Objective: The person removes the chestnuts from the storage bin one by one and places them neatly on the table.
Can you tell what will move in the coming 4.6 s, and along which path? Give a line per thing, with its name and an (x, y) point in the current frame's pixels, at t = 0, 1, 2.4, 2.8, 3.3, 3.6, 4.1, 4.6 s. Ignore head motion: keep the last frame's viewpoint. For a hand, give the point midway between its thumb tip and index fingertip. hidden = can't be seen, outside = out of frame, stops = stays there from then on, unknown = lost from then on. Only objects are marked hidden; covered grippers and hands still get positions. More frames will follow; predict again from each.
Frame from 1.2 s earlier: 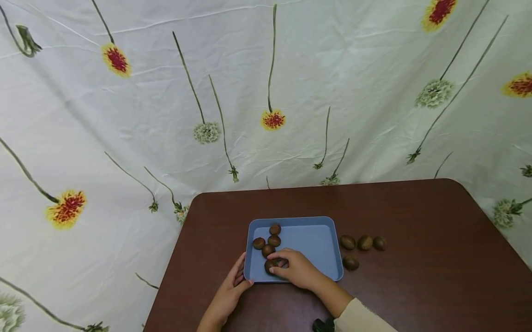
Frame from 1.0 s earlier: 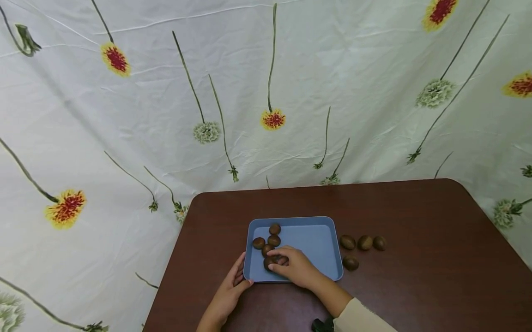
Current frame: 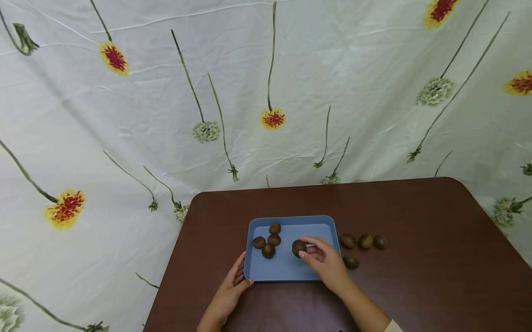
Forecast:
brown chestnut: (299, 248) (361, 253) (367, 262) stops
right hand: (289, 246) (348, 247) (357, 257) (357, 256) (362, 254) (362, 252) (348, 255) (326, 255)

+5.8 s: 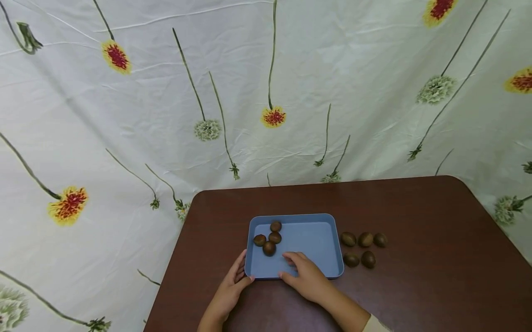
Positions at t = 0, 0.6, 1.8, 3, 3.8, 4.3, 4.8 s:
brown chestnut: (269, 248) (269, 248) (268, 255) (299, 246) (366, 250) (388, 252) (384, 257)
right hand: (270, 262) (263, 253) (258, 254) (289, 246) (355, 248) (379, 251) (379, 252)

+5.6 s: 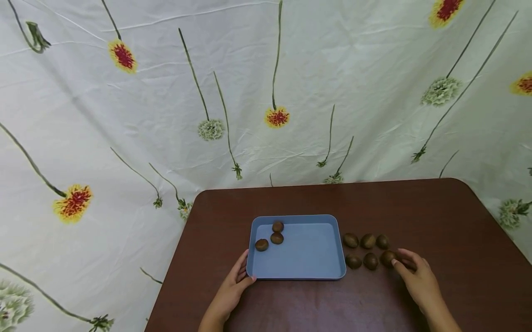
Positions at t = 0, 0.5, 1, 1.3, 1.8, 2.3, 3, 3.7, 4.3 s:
right hand: (385, 252) (381, 248) (363, 248) (348, 250) (325, 253) (304, 253) (284, 246) (271, 240) (265, 239)

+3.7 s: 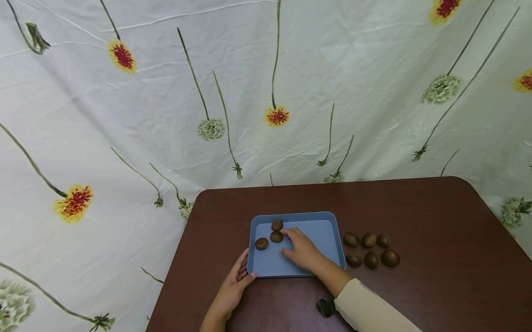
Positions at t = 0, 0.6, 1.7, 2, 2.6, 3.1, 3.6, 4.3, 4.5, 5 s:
brown chestnut: (277, 236) (277, 237) (282, 241) (288, 241) (313, 235) (346, 235) (385, 240) (407, 247) (409, 251) (408, 256)
right hand: (271, 239) (266, 238) (269, 240) (276, 239) (301, 232) (334, 232) (374, 236) (396, 245) (398, 247) (397, 250)

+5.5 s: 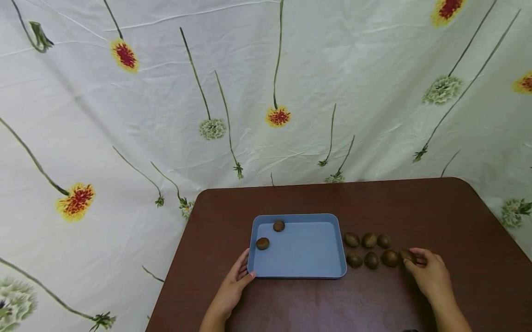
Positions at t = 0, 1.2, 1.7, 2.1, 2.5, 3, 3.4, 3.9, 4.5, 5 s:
right hand: (397, 254) (393, 242) (370, 241) (345, 243) (323, 250) (293, 250) (275, 249) (261, 247) (253, 245) (252, 248)

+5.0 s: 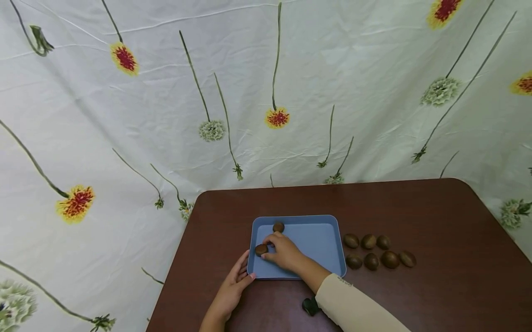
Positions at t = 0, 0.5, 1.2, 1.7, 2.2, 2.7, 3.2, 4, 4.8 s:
brown chestnut: (261, 250) (264, 250) (278, 246) (302, 241) (341, 231) (380, 228) (403, 232) (400, 241) (400, 242)
right hand: (251, 250) (253, 249) (268, 246) (290, 239) (327, 226) (367, 225) (390, 228) (388, 235) (390, 231)

